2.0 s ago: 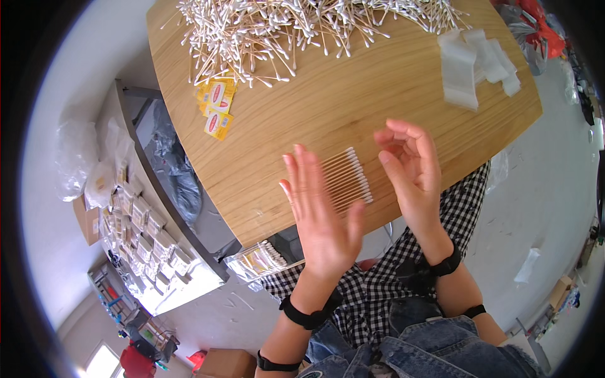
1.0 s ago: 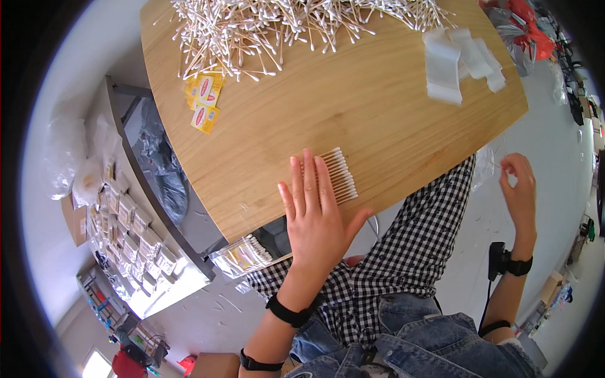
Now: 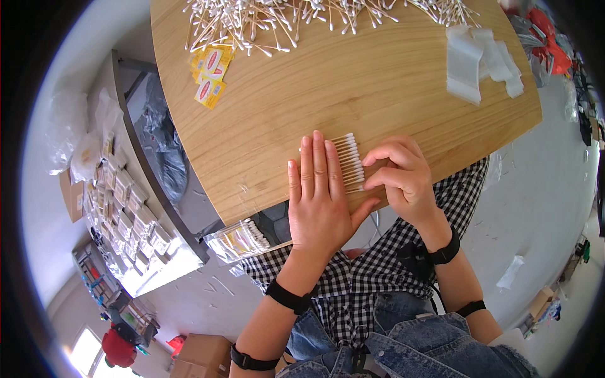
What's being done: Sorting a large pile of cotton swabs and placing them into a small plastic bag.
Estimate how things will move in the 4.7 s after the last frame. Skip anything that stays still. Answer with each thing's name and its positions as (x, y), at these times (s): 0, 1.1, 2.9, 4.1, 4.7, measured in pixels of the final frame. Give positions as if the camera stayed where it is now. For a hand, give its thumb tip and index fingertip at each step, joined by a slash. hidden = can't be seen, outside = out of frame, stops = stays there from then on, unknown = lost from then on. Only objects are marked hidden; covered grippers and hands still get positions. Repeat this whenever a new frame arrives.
first bunch of cotton swabs: (344, 164) (345, 164) hidden (337, 178) (337, 178)
small bundle of three cotton swabs: hidden hidden (342, 141) (365, 102) (365, 102)
right hand: (380, 172)/(374, 184) (386, 164)/(370, 171) (381, 157)/(364, 148) (414, 156)/(377, 119) (407, 159)/(370, 119)

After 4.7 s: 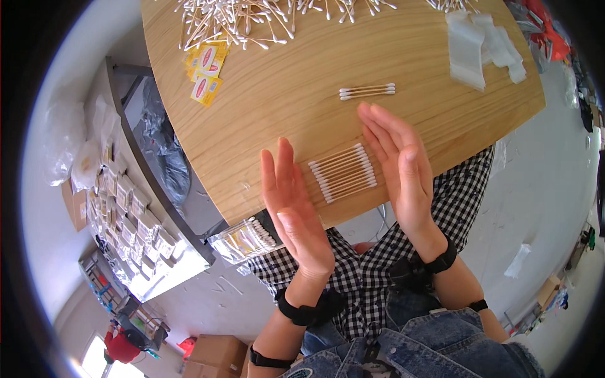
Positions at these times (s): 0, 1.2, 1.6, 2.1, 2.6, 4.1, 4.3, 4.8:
first bunch of cotton swabs: (342, 173) (320, 189) (286, 214) (273, 223) (268, 227) hidden hidden hidden
small bundle of three cotton swabs: (367, 92) (367, 92) (367, 92) (367, 92) (367, 92) (352, 94) (356, 100) (355, 100)
left hand: (280, 211)/(264, 148) (213, 216)/(216, 213) (229, 202)/(245, 210) (228, 202)/(249, 208) (231, 201)/(249, 203) (198, 203)/(193, 197) (252, 110)/(234, 104) (273, 36)/(250, 39)
right hand: (414, 148)/(374, 108) (324, 152)/(303, 115) (285, 180)/(262, 147) (277, 186)/(249, 157) (274, 191)/(246, 162) (364, 111)/(349, 81) (376, 104)/(373, 94) (370, 108)/(369, 102)

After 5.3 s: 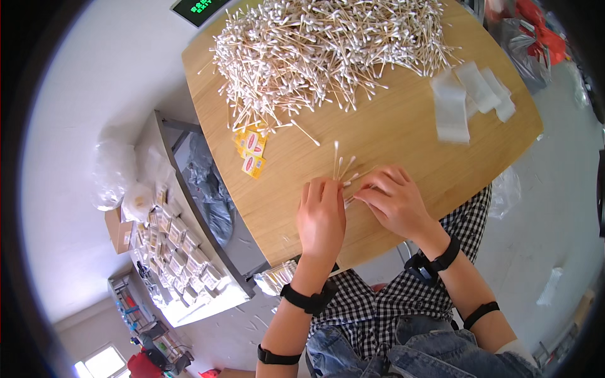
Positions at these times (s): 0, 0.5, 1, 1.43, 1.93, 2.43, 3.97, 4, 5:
second bunch of cotton swabs: (342, 174) (344, 203) (344, 202) (343, 193) (360, 185) (351, 195) (344, 208) (344, 208) (356, 203)
loose cluster of cotton swabs: hidden hidden (291, 117) (344, 135) (339, 134) (391, 118) stops
left hand: (336, 189)/(336, 187) (282, 154)/(273, 142) (295, 141)/(291, 136) (325, 190)/(323, 176) (358, 200)/(355, 176) (336, 215)/(342, 199) (354, 245)/(336, 231) (353, 241)/(339, 232) (376, 215)/(339, 183)
right hand: (368, 198)/(361, 194) (364, 201)/(352, 190) (362, 203)/(354, 194) (361, 205)/(353, 188) (367, 165)/(347, 155) (395, 142)/(382, 132) (379, 183)/(373, 179) (379, 184)/(373, 180) (378, 182)/(363, 157)

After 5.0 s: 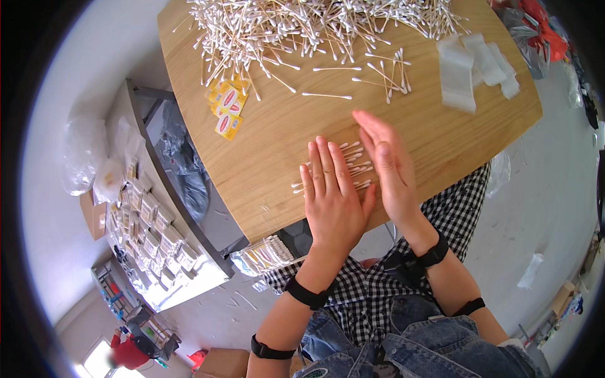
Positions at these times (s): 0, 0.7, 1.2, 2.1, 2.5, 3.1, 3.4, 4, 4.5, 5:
second bunch of cotton swabs: (348, 168) (331, 175) stops
left hand: (370, 183)/(330, 145) (289, 195)/(265, 159) (278, 182)/(263, 147) (293, 189)/(272, 155) (292, 189)/(275, 153) (291, 189)/(274, 150) (282, 158)/(272, 120) (281, 195)/(266, 154) (326, 207)/(316, 203) (321, 201)/(315, 200)
right hand: (381, 143)/(361, 115) (385, 148)/(359, 113) (380, 150)/(354, 114) (338, 205)/(330, 171) (329, 199)/(333, 169) (327, 190)/(328, 154) (351, 137)/(341, 107) (381, 154)/(355, 115) (354, 203)/(358, 201) (363, 198)/(363, 190)

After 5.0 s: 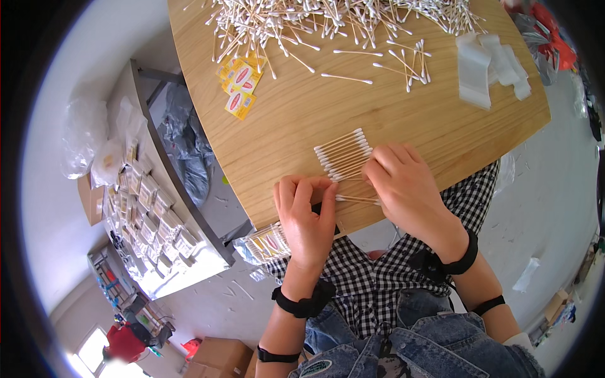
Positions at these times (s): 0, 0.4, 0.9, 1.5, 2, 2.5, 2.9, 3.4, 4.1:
second bunch of cotton swabs: (344, 156) (344, 156) (344, 156) (344, 156) (349, 157) (346, 148) (347, 169) stops
single cotton swab: hidden (354, 173) (352, 178) (349, 180) (482, 143) hidden hidden hidden hidden
left hand: (333, 187)/(326, 186) (333, 190)/(327, 190) (326, 191)/(321, 187) (349, 203)/(342, 201) (390, 194)/(347, 145) (383, 182)/(332, 125) (304, 199)/(260, 160) (293, 195)/(270, 148) (299, 202)/(269, 150)
right hand: (376, 186)/(377, 178) (377, 184)/(378, 178) (378, 187)/(379, 182) (379, 183)/(381, 178) (495, 160)/(499, 161) (527, 181)/(529, 176) (458, 161)/(448, 122) unknown

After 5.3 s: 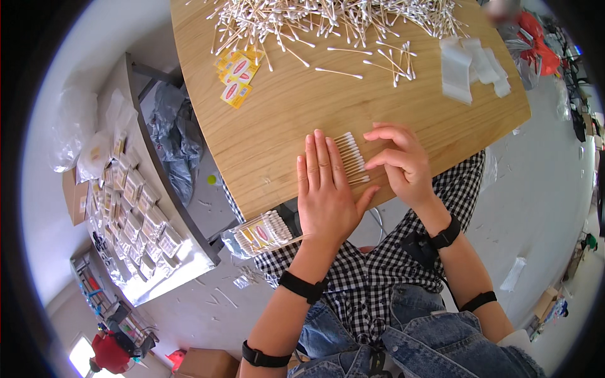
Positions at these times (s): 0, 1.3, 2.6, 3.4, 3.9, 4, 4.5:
second bunch of cotton swabs: (348, 159) (350, 160) (352, 166) (338, 168) (342, 172) (342, 173) (342, 177)
pair of cotton swabs: hidden hidden (344, 137) (345, 109) stops
right hand: (384, 158)/(376, 167) (381, 154)/(369, 154) (370, 149)/(362, 142) (392, 120)/(385, 106) (388, 160)/(361, 133) (393, 160)/(365, 133) (386, 158)/(366, 133)

